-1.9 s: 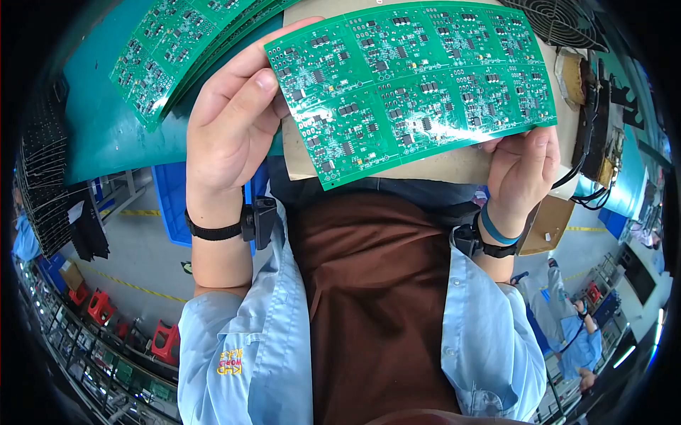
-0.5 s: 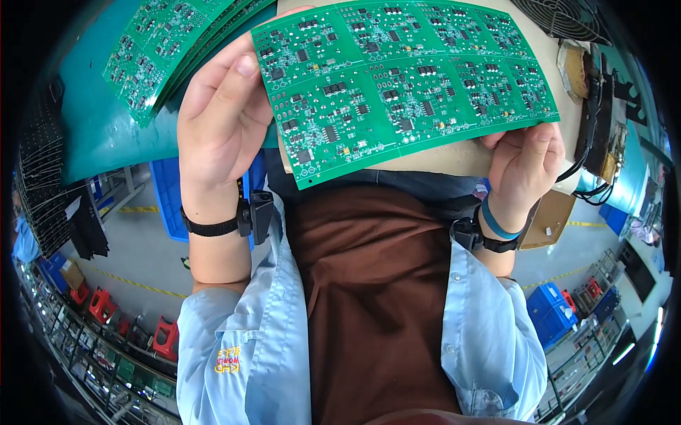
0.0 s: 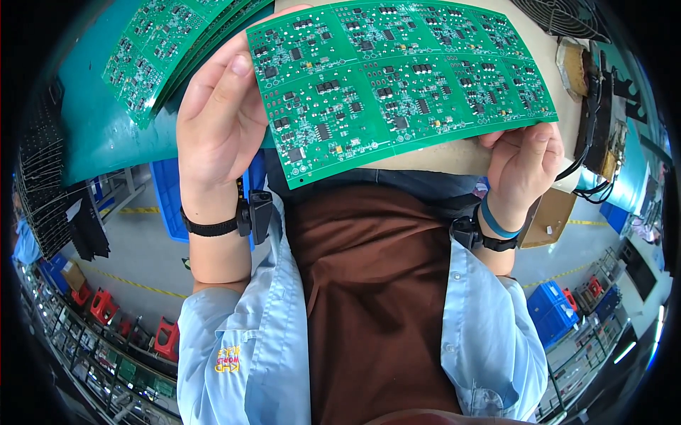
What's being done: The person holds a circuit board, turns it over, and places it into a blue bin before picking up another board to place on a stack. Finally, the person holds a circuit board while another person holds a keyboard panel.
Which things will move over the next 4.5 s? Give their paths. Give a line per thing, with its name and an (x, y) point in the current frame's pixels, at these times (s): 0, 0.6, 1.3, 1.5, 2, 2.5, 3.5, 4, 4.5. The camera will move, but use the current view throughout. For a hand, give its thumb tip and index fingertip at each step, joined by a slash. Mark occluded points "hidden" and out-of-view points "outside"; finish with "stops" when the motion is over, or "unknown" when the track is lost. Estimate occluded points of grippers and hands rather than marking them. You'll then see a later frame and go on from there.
green circuit board panel: (405, 61) (405, 60) (403, 66) (403, 66) (399, 59) (402, 61) (424, 59) (417, 56) (419, 52)

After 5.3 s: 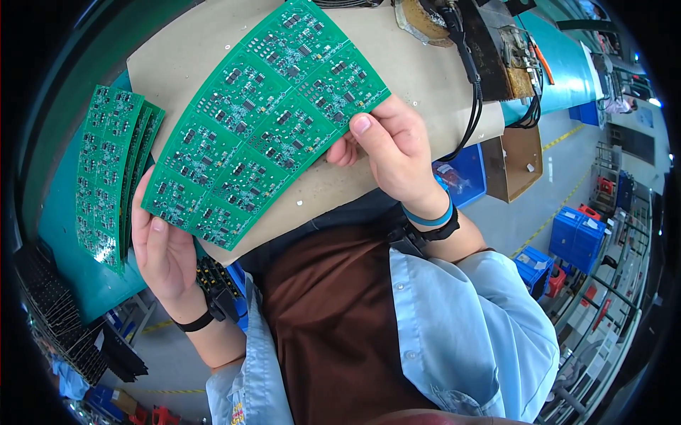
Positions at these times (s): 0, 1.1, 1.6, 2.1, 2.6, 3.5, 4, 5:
right hand: (358, 114)/(335, 110) (359, 117)/(336, 115) (360, 119)/(336, 114) (364, 114)/(335, 101) (359, 118)/(330, 101) (353, 121)/(332, 89) stops

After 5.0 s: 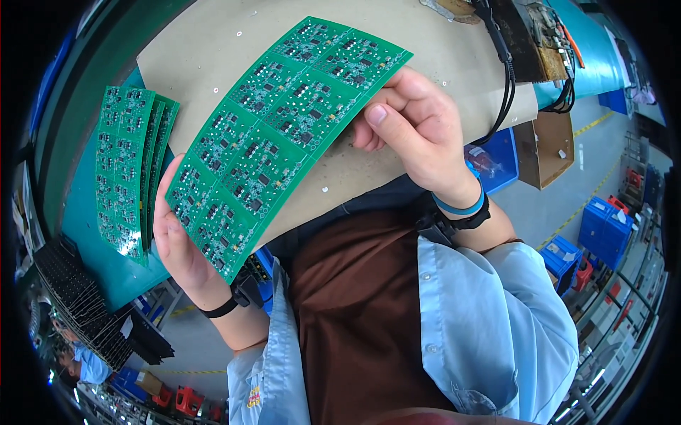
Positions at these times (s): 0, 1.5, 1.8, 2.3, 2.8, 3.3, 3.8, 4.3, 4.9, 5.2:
green circuit board panel: (263, 123) (263, 122) (263, 121) (267, 128) (269, 130) (275, 125) (290, 113) (287, 101) (284, 92) (276, 87)
right hand: (375, 107)/(351, 72) (374, 111)/(350, 72) (373, 109)/(351, 72) (378, 105)/(358, 75) (382, 102)/(362, 73) (386, 102)/(367, 70) (397, 91)/(382, 67) (427, 66)/(396, 79) (387, 56)/(375, 65) (373, 44)/(360, 50)

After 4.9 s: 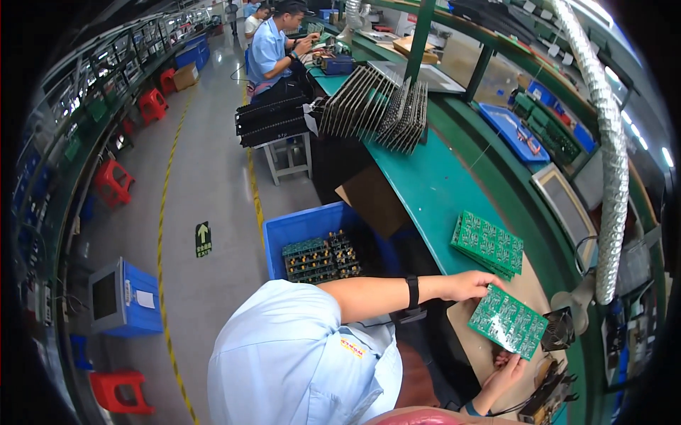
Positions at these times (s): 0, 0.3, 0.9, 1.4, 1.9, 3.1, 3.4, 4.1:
green circuit board panel: (509, 322) (511, 319) (511, 322) (513, 301) (453, 172) (438, 188) stops
left hand: (485, 295)/(503, 291) (484, 294)/(505, 289) (476, 301)/(498, 291) (477, 309)/(515, 268) (436, 193)/(440, 153) (304, 254)/(292, 253) (282, 250)/(281, 257) (282, 243)/(284, 243)
right hand: (520, 353)/(514, 352) (522, 348)/(517, 345) (524, 351)/(526, 344) (515, 334)/(515, 319) (492, 340)/(492, 326) (492, 319)/(491, 317) (490, 317)/(490, 318) (482, 318)/(482, 315)

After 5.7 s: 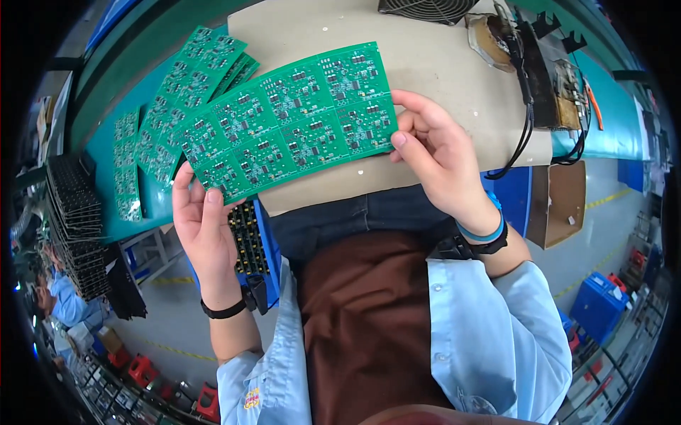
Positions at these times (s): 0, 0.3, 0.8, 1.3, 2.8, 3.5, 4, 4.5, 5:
green circuit board panel: (281, 124) (285, 118) (287, 123) (251, 143) (262, 143) (260, 139) (265, 129) (265, 132) (266, 135)
left hand: (213, 191)/(196, 158) (226, 180)/(207, 152) (227, 180)/(207, 155) (193, 203)/(174, 179) (215, 222)/(179, 183) (230, 213)/(190, 173) (234, 205)/(194, 165) (231, 210)/(197, 169) (229, 210)/(195, 168)
right hand: (398, 138)/(391, 96) (395, 132)/(388, 95) (398, 135)/(390, 96) (365, 153)/(352, 108) (379, 136)/(360, 95) (397, 134)/(382, 93) (398, 119)/(386, 79) (400, 120)/(388, 81) (402, 121)/(391, 84)

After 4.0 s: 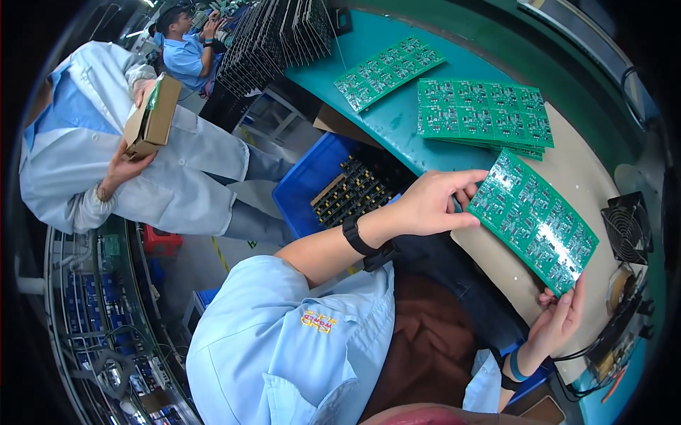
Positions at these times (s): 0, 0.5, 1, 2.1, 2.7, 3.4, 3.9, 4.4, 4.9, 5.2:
green circuit board panel: (533, 221) (534, 223) (533, 225) (519, 223) (527, 224) (517, 230) (520, 229) (527, 228) (517, 227) (511, 223)
left hand: (474, 223)/(488, 174) (472, 223)/(486, 177) (474, 222)/(489, 177) (437, 247)/(463, 197) (380, 188)/(390, 166) (343, 50)/(318, 21) (347, 54)/(325, 19) (352, 58)/(328, 21) (327, 80)/(314, 48) (422, 186)/(435, 156)

